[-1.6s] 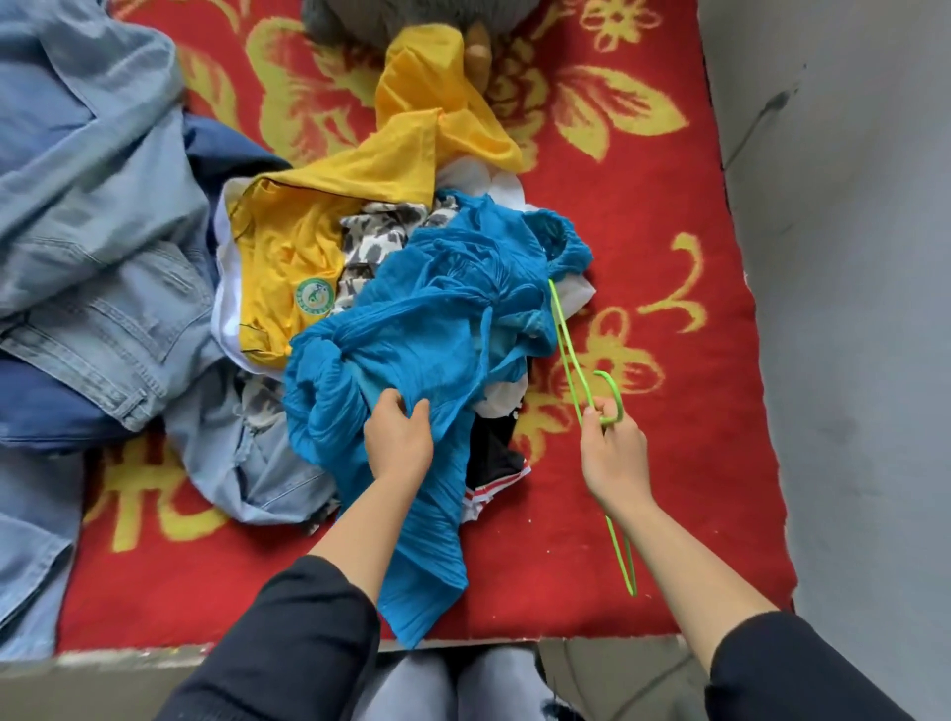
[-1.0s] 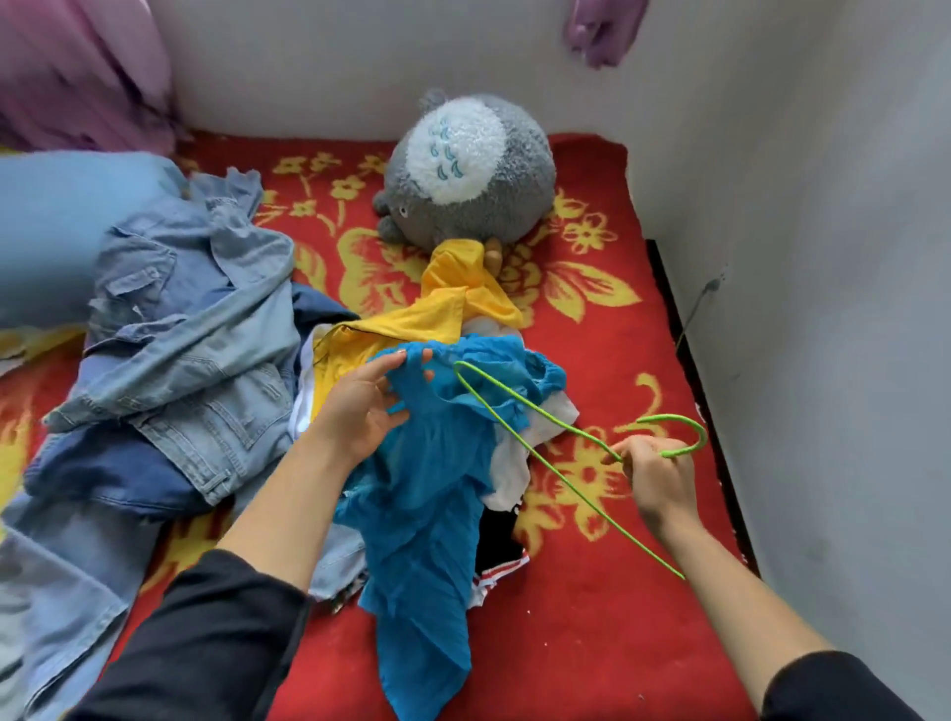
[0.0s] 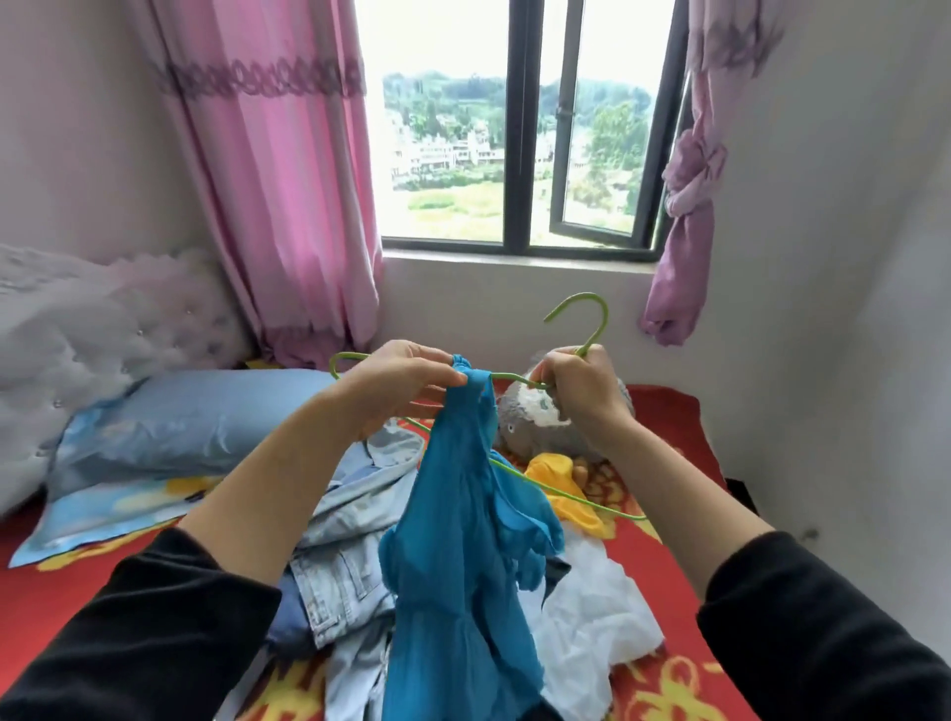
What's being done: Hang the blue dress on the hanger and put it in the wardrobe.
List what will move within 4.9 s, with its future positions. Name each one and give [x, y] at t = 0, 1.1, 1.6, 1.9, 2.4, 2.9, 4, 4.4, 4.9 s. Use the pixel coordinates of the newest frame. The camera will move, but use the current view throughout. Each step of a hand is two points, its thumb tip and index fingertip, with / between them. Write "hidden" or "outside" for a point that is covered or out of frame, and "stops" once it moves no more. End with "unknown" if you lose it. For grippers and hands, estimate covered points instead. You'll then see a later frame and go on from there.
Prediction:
blue sleeveless dress: [461, 557] [422, 676] [431, 655] [421, 651] [369, 530] [279, 499] hidden hidden hidden
green wire hanger: [520, 424] [439, 473] [393, 507] [383, 506] [339, 367] [179, 278] hidden hidden hidden
left hand: [466, 380]/[480, 378] [393, 455]/[385, 483] [355, 499]/[345, 523] [346, 493]/[344, 510] [294, 347]/[297, 371] [111, 264]/[122, 282] unknown
right hand: [544, 373]/[532, 389] [484, 633]/[498, 636] [578, 524]/[572, 520] [560, 501]/[559, 497] [438, 325]/[433, 318] [299, 223]/[304, 249] unknown

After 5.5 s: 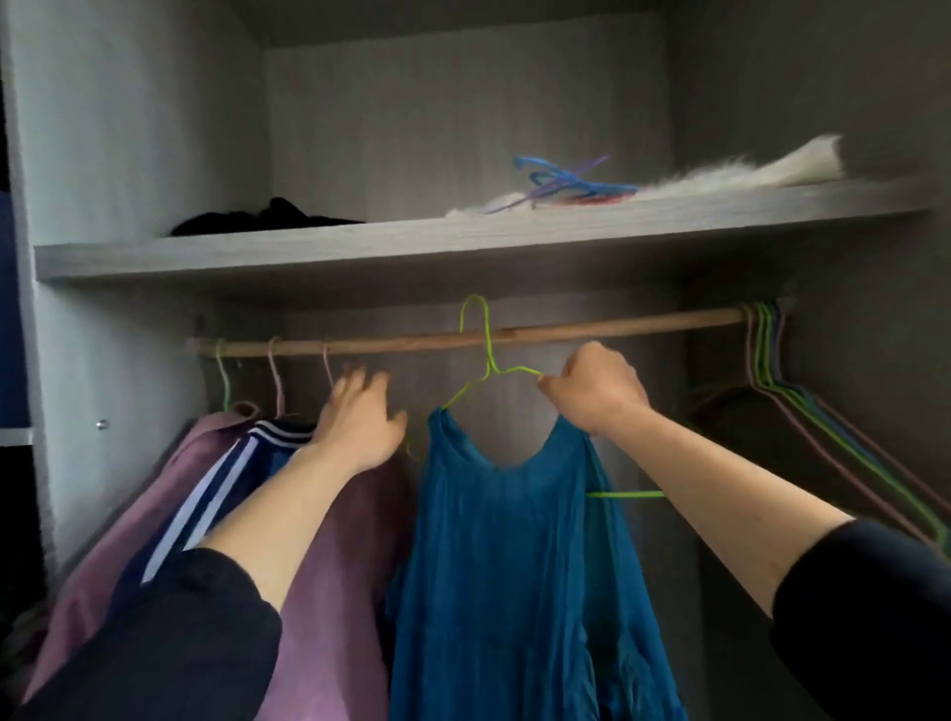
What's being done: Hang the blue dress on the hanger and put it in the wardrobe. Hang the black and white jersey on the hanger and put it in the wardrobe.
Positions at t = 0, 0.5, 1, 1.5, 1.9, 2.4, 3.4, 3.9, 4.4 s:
blue sleeveless dress: [520, 587] [418, 554] [405, 456] [405, 456] [405, 456] [405, 456] hidden hidden hidden
green wire hanger: [493, 398] [395, 429] [380, 436] [380, 436] [380, 436] [380, 436] hidden hidden hidden
pink wire hanger: [788, 424] [788, 424] [788, 424] [788, 424] [756, 413] [697, 425] hidden hidden hidden
left hand: [403, 405]/[381, 363] [354, 370]/[356, 322] [407, 337]/[405, 306] [573, 348]/[566, 311] [568, 355]/[564, 321] [569, 361]/[564, 312] unknown
right hand: [538, 374]/[564, 395] [417, 428]/[428, 444] [447, 402]/[460, 424] [728, 401]/[737, 375] [750, 388]/[747, 375] [678, 369]/[695, 396] unknown

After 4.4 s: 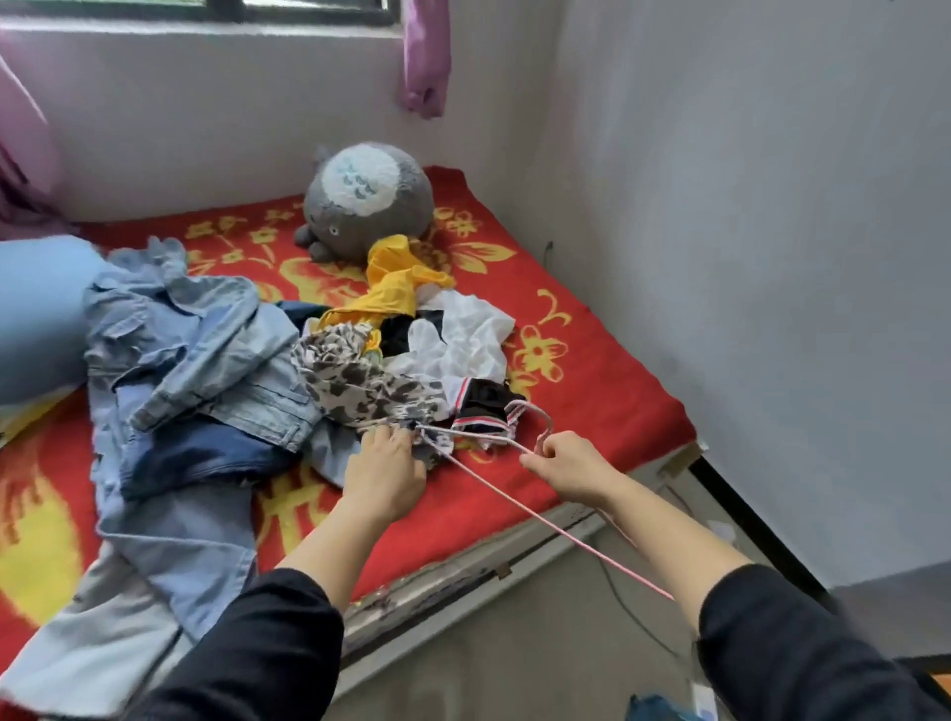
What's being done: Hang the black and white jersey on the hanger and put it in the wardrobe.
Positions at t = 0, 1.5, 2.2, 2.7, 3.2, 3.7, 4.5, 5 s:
black and white jersey: [484, 409] [486, 341] [456, 215] [461, 225] [469, 241] [460, 264] [469, 251] [476, 243]
pink wire hanger: [528, 473] [539, 344] [510, 140] [511, 130] [532, 150] [517, 128] [482, 161] [500, 148]
left hand: [414, 454]/[405, 439] [474, 331]/[476, 326] [413, 147]/[425, 148] [380, 100]/[385, 102] [370, 127]/[378, 125] [449, 157]/[430, 172] [379, 135]/[388, 134] [344, 164]/[342, 162]
right hand: [519, 455]/[547, 472] [527, 354]/[533, 342] [484, 114]/[492, 127] [486, 107]/[488, 129] [512, 140]/[533, 146] [550, 98]/[544, 111] [505, 149]/[513, 162] [507, 130]/[527, 145]

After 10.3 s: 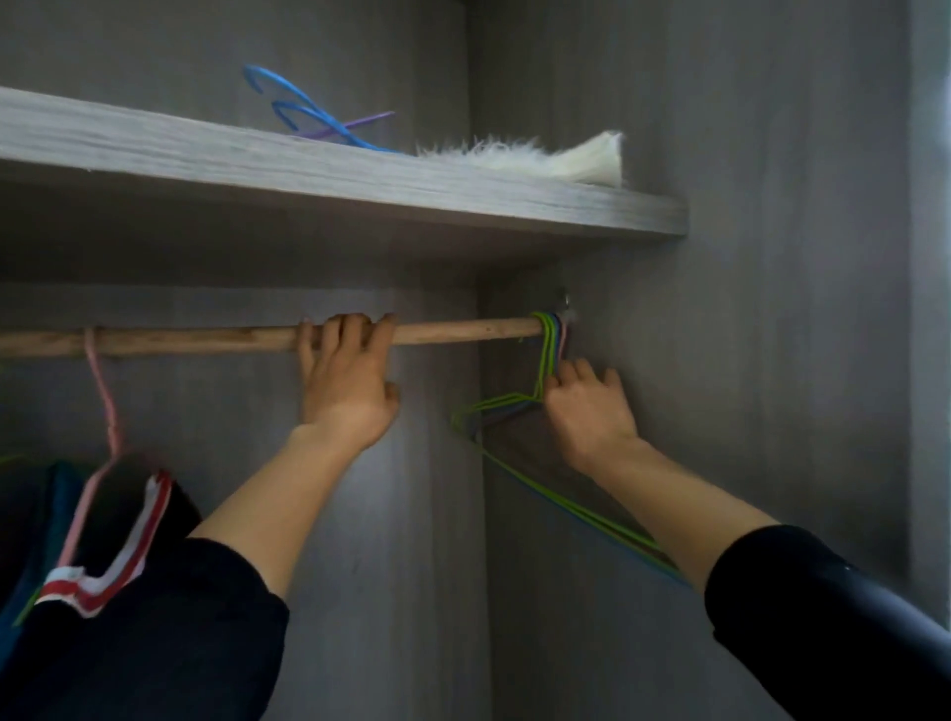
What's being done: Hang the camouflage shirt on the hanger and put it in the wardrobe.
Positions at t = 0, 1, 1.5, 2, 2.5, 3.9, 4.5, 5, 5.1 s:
green wire hanger: [538, 416] [447, 408] [536, 485] outside hidden hidden hidden hidden hidden
left hand: [389, 382]/[390, 312] [390, 375]/[395, 305] [452, 405]/[439, 347] outside unknown
right hand: [562, 405]/[548, 374] [458, 375]/[474, 375] [565, 463]/[565, 473] outside unknown

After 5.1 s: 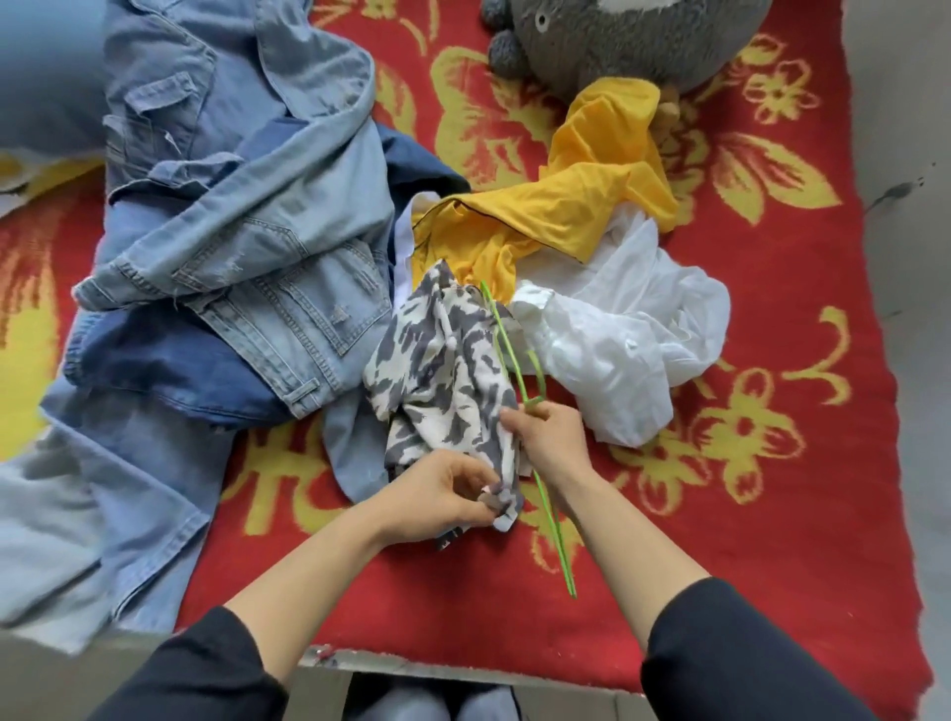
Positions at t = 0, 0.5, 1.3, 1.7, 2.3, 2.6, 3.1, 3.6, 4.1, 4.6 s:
green wire hanger: [529, 428] [614, 436] [742, 277] [638, 352] [629, 427] [601, 415] [613, 427] [639, 491] hidden hidden
camouflage shirt: [443, 384] [496, 408] [483, 333] [442, 378] [402, 431] [431, 422] [414, 440] [358, 401] [333, 330] [155, 332]
left hand: [496, 517]/[495, 504] [495, 470]/[494, 398] [401, 242]/[409, 270] [344, 392]/[292, 400] [488, 390]/[474, 363] [476, 344]/[474, 356] [455, 361]/[461, 340] [373, 225]/[424, 147] unknown
right hand: [496, 409]/[507, 434] [593, 422]/[591, 416] [746, 226]/[764, 232] [616, 303]/[611, 333] [626, 394]/[617, 425] [604, 408]/[615, 447] [656, 407]/[666, 461] [691, 445]/[722, 524] unknown

